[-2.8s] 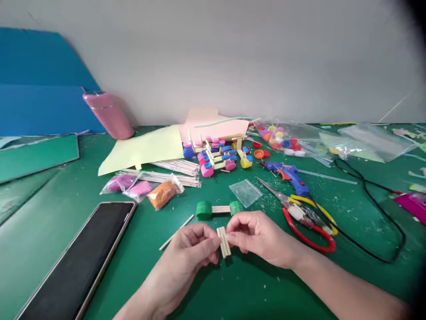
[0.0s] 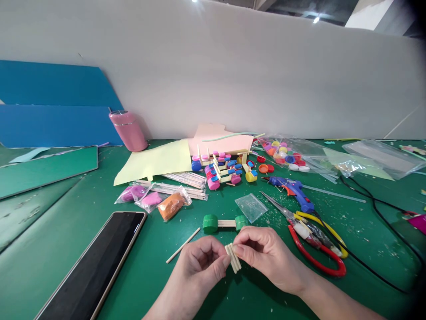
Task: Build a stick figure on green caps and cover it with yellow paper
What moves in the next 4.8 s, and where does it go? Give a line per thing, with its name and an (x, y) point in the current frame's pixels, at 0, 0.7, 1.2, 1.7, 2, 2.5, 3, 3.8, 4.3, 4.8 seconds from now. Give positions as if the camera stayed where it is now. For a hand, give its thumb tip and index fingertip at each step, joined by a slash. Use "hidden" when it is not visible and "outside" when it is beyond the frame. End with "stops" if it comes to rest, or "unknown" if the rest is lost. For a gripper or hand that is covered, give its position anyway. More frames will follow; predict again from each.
short bundle of wooden sticks: (233, 258) (231, 253) (225, 245) (224, 247) (222, 244) (219, 240) (219, 240) (222, 242) (247, 215) (235, 231)
small clear plastic bag: (251, 207) (251, 207) (251, 207) (244, 194) stops
left hand: (235, 254)/(224, 268) (233, 248)/(224, 264) (223, 239)/(217, 254) (223, 242)/(217, 258) (220, 241)/(215, 252) (215, 236)/(212, 247) (217, 235)/(212, 248) (220, 239)/(216, 251) (218, 235)/(216, 244) (239, 237)/(239, 251)
right hand: (231, 254)/(233, 261) (238, 238)/(237, 248) (261, 213)/(257, 216) (262, 199)/(257, 194) (253, 220)/(246, 215) (230, 258)/(220, 235) (228, 259)/(215, 235) (228, 253)/(218, 250) (251, 216)/(249, 215) (239, 235)/(231, 221)

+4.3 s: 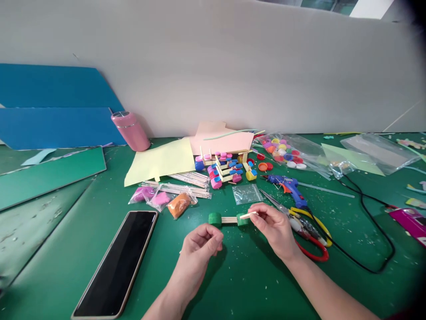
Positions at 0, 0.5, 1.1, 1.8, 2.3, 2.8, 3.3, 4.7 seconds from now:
short bundle of wooden sticks: (248, 215) (237, 230) (233, 228) (242, 220) (248, 214) (247, 222) (244, 259) (229, 236)
stick base with green bottle caps: (229, 220) (229, 220) (229, 220) (229, 220) (229, 220) (231, 224) (231, 247) (232, 246)
left hand: (224, 234)/(222, 241) (241, 235)/(241, 245) (237, 232)/(236, 242) (238, 235)/(234, 225) (213, 223)/(203, 244) (218, 227)/(220, 218) (224, 226)/(230, 218) (229, 243)/(231, 237)
right hand: (252, 216)/(249, 216) (242, 233)/(234, 221) (268, 204)/(270, 217) (247, 219)/(246, 224) (252, 208)/(250, 213) (249, 214)/(247, 221) (244, 248)/(245, 258) (231, 238)/(227, 239)

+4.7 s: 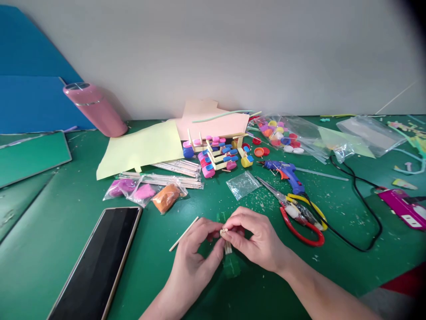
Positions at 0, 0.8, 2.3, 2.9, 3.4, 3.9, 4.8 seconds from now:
short bundle of wooden sticks: (224, 233) (220, 232) (262, 294) stops
stick base with green bottle caps: (228, 247) (228, 247) (225, 239) stops
blue hot glue gun: (284, 172) (287, 172) (274, 215) (275, 229) (271, 229) (271, 229) (275, 228)
left hand: (224, 240)/(226, 234) (223, 237)/(224, 242) (256, 287)/(262, 286) (259, 288)/(263, 289) (259, 288)/(262, 289) (260, 289)/(260, 288) (258, 288)/(258, 287)
right hand: (226, 236)/(222, 236) (292, 177)/(296, 177) (286, 236)/(278, 232) (289, 253)/(271, 226) (283, 253)/(266, 229) (283, 253)/(265, 229) (287, 250)/(272, 229)

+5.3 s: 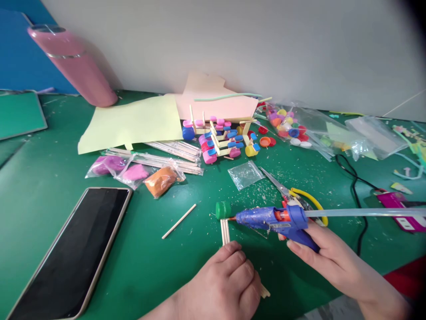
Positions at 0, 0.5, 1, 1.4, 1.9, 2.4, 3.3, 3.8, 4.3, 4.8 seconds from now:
short bundle of wooden sticks: (265, 292) (265, 292) (265, 292) (264, 292) (264, 292) (264, 292) (264, 291) (264, 291) (228, 227) (228, 228)
blue hot glue gun: (277, 221) (271, 222) (270, 221) (272, 222) (274, 223) (276, 222) (273, 219) (298, 177) (285, 168) (289, 171)
left hand: (259, 287)/(258, 283) (259, 285)/(258, 282) (259, 286)/(257, 283) (260, 285)/(259, 282) (260, 284)/(258, 281) (258, 284)/(258, 281) (257, 280)/(256, 280) (253, 281)/(260, 281) (226, 234)/(232, 233) (227, 234)/(232, 228)
right hand: (288, 244)/(273, 221) (284, 247)/(269, 224) (284, 246)/(268, 223) (286, 245)/(270, 221) (288, 246)/(272, 225) (288, 246)/(273, 223) (286, 245)/(273, 228) (302, 197)/(295, 192) (296, 175)/(297, 168) (231, 230)/(224, 226)

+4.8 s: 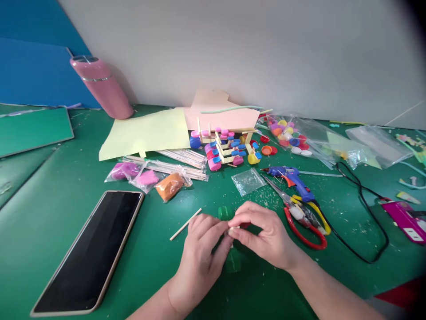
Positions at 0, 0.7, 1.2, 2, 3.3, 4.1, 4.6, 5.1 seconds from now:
left hand: (231, 236)/(236, 230) (228, 230)/(221, 213) (229, 230)/(223, 213) (230, 233)/(224, 214) (228, 230)/(226, 213) (227, 230)/(227, 214) (223, 228)/(229, 221) (225, 225)/(231, 218)
right hand: (234, 231)/(229, 227) (232, 224)/(226, 220) (231, 222)/(225, 219) (230, 227)/(225, 222) (232, 226)/(224, 222) (233, 228)/(226, 215) (242, 223)/(236, 219) (231, 228)/(229, 224)

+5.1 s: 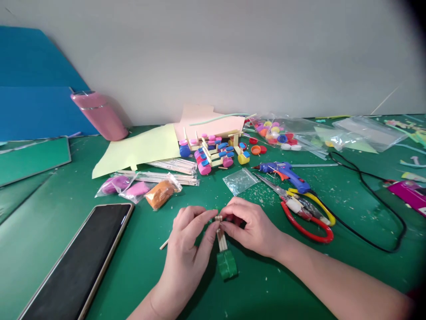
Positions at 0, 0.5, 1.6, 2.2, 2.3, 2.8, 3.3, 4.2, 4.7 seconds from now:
stick base with green bottle caps: (222, 241) (222, 241) (222, 241) (219, 233) (219, 234) (219, 232) (222, 241) stops
left hand: (213, 223)/(219, 215) (211, 226)/(223, 215) (212, 228)/(224, 213) (243, 269)/(254, 266) (244, 268)/(254, 264) (237, 264)/(251, 261) (204, 227)/(208, 212) (219, 233)/(217, 211) (220, 234)/(218, 212)

